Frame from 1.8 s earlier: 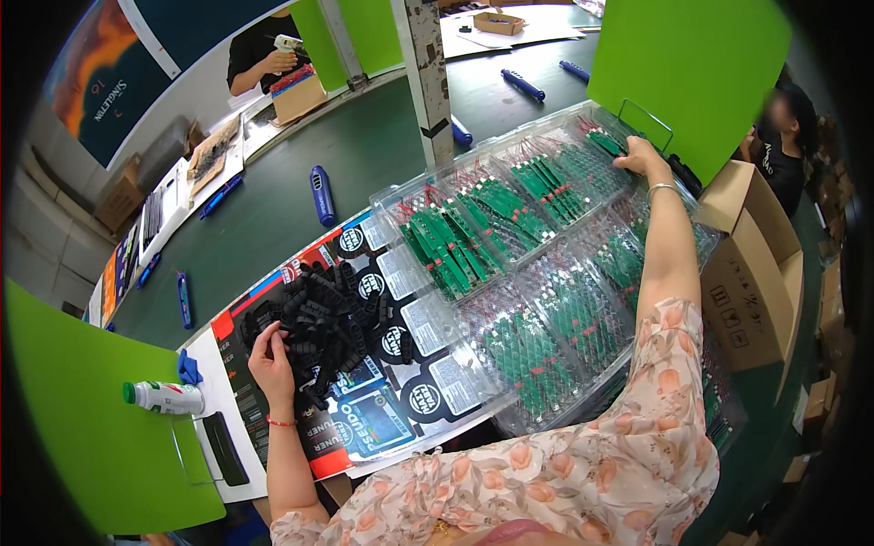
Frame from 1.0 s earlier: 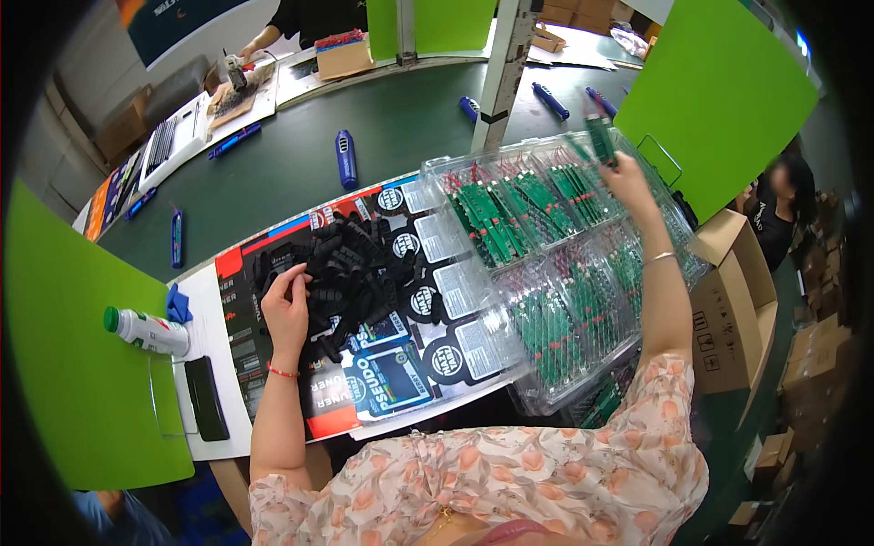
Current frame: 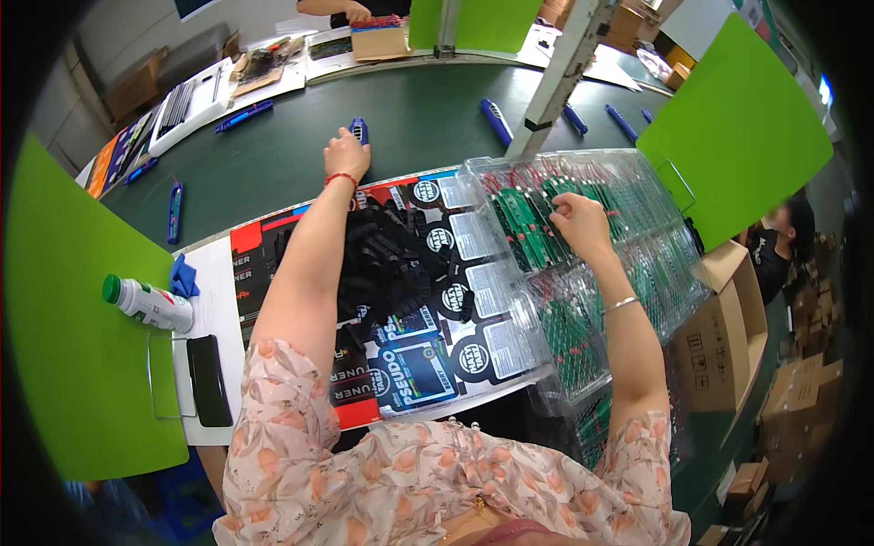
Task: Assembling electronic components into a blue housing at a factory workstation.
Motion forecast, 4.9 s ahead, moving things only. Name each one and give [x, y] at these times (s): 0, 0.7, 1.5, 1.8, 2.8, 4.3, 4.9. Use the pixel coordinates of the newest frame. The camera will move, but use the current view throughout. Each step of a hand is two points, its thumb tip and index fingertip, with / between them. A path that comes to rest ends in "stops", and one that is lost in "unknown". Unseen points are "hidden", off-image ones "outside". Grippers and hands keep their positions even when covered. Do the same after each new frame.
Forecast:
blue plastic housing: [359, 136] [363, 163] [338, 242] [354, 330] [393, 364] [388, 364] [380, 361]
black plastic button insert: hidden hidden hidden [416, 286] [391, 364] [386, 354] [375, 348]
green circuit board with red wires: hidden hidden hidden hidden hidden [513, 221] [398, 378]
left hand: [366, 146]/[343, 136] [338, 153]/[331, 145] [332, 244]/[328, 219] [363, 347]/[356, 326] [390, 393]/[379, 341] [367, 370]/[377, 338] [358, 365]/[366, 332]
right hand: [552, 216]/[556, 204] [470, 253]/[465, 244] [468, 245]/[464, 229] [418, 303]/[413, 275] [398, 363]/[394, 348] [535, 190]/[538, 183] [415, 347]/[416, 311]

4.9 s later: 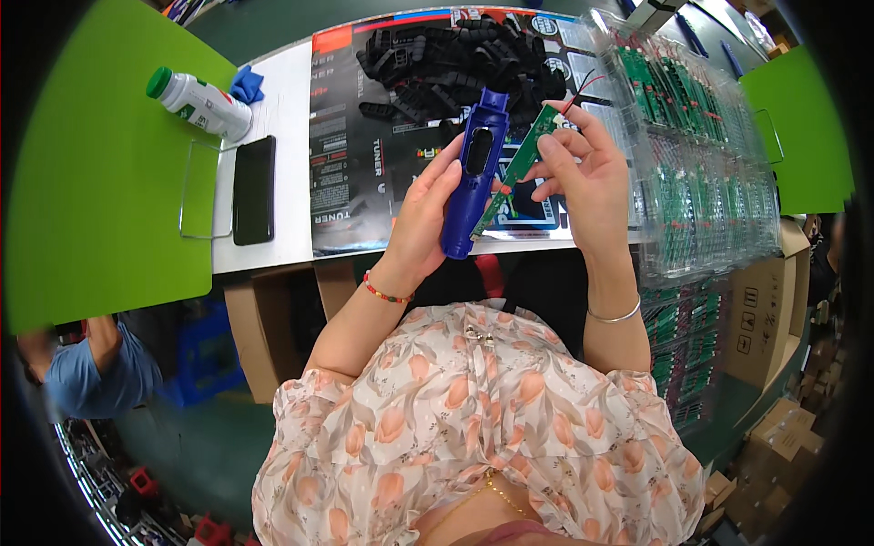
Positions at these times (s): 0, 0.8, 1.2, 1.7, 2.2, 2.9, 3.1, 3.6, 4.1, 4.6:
blue plastic housing: [474, 175] [485, 175] [484, 176] [491, 166] [417, 91] outside outside outside stops
blue plastic housing: outside outside outside outside outside outside outside outside [528, 123] [538, 151]
black plastic button insert: hidden hidden hidden hidden hidden [568, 144] [570, 143] [585, 125] [530, 115] [531, 131]
green circuit board with red wires: [520, 164] [499, 177] [491, 177] [493, 155] [418, 72] outside outside outside stops
left hand: [456, 162]/[467, 134] [468, 165]/[478, 135] [468, 166]/[478, 138] [486, 178]/[476, 132] [417, 97]/[403, 62] outside outside outside [481, 133]/[496, 115] [489, 156]/[503, 131]
right hand: [542, 138]/[545, 104] [515, 156]/[515, 124] [509, 154]/[507, 127] [496, 159]/[551, 96] [544, 147]/[550, 126] [562, 154]/[576, 133] [564, 154]/[575, 131] [575, 129]/[588, 112] [535, 122]/[545, 97] [533, 138]/[569, 92]

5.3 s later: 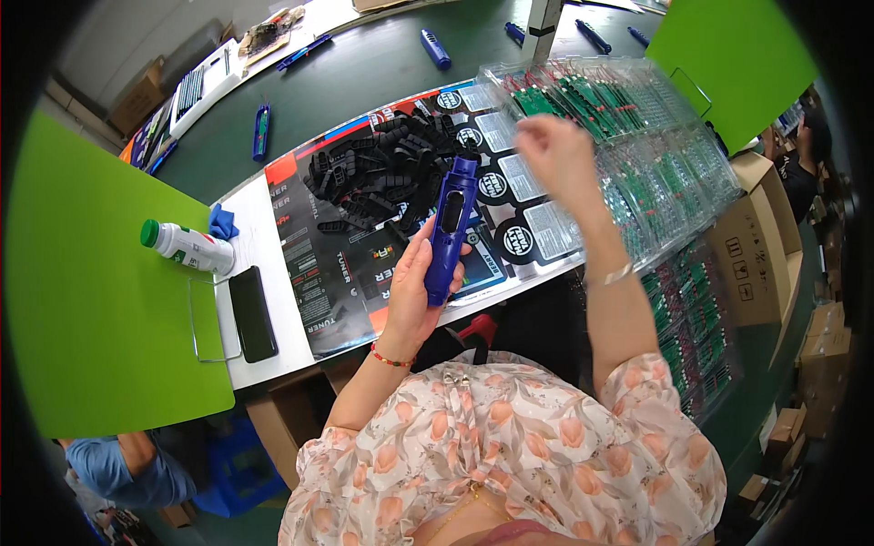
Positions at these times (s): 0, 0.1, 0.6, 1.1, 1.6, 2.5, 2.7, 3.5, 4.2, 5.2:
blue plastic housing: [449, 229] [452, 228] [425, 232] [402, 222] [402, 225] [400, 222] [401, 219] [288, 105] [264, 127] [264, 127]
blue plastic housing: [434, 48] [434, 48] [434, 48] [434, 48] [434, 48] [434, 48] [434, 48] [434, 48] [359, 74] [406, 203]
black plastic button insert: [452, 210] [456, 208] [431, 210] [411, 198] [413, 201] hidden hidden hidden hidden hidden
black plastic button insert: hidden hidden hidden hidden hidden hidden hidden hidden [476, 178] [406, 179]
green circuit board with red wires: hidden hidden [540, 105] [422, 188] [402, 232] [399, 218] [399, 214] [289, 101] [264, 125] [264, 125]
left hand: [426, 239]/[438, 213] [425, 238]/[437, 213] [407, 239]/[418, 213] [388, 230]/[401, 204] [390, 236]/[402, 207] [411, 235]/[407, 209] [412, 238]/[404, 209] [284, 111]/[280, 105] [341, 75]/[327, 67] [379, 204]/[394, 181]
right hand: [520, 142]/[522, 125] [552, 101]/[552, 102] [546, 74]/[546, 67] [470, 144]/[472, 108] [437, 205]/[430, 175] [419, 207]/[426, 161] [415, 207]/[435, 150] [480, 191]/[486, 177] [473, 184]/[471, 162] [412, 174]/[415, 155]

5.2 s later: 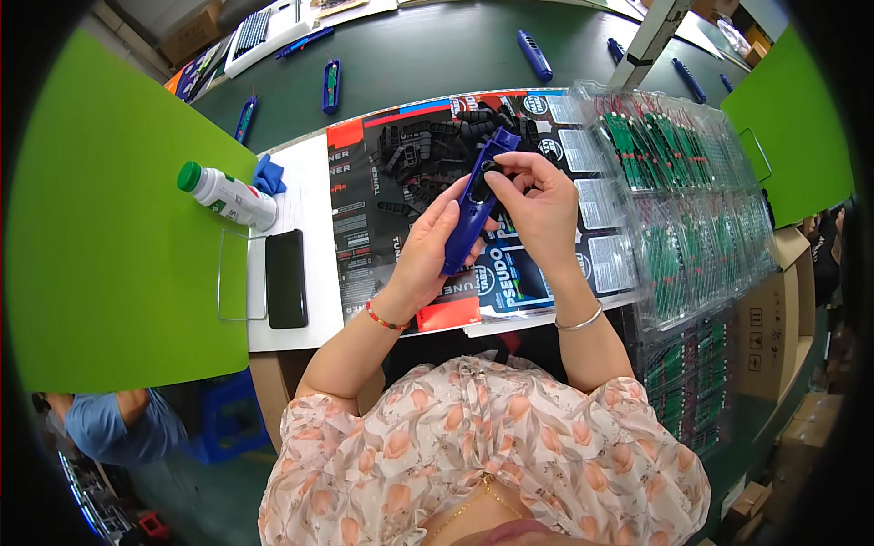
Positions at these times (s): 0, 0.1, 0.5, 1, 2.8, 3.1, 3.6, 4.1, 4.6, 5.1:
blue plastic housing: [475, 203] [477, 208] [484, 220] [486, 218] [455, 218] [459, 221] [460, 228] [463, 238] [465, 228] [452, 218]
black plastic button insert: [486, 182] [487, 185] [493, 190] [482, 198] [464, 194] [468, 197] hidden hidden hidden hidden
green circuit board with red wires: hidden hidden hidden hidden [467, 229] [467, 226] [464, 233] [467, 241] [467, 220] [451, 208]
left hand: [453, 201]/[468, 178] [455, 205]/[470, 181] [463, 219]/[474, 191] [459, 219]/[470, 193] [440, 224]/[450, 192] [443, 227]/[454, 198] [441, 230]/[457, 205] [453, 241]/[461, 207] [465, 242]/[457, 202] [445, 224]/[439, 192]
right hand: [494, 178]/[500, 159] [493, 185]/[500, 166] [496, 197]/[513, 167] [519, 170]/[534, 132] [489, 204]/[489, 178] [487, 201]/[490, 180] [486, 206]/[486, 188] [487, 214]/[487, 198] [478, 212]/[505, 162] [463, 204]/[493, 152]

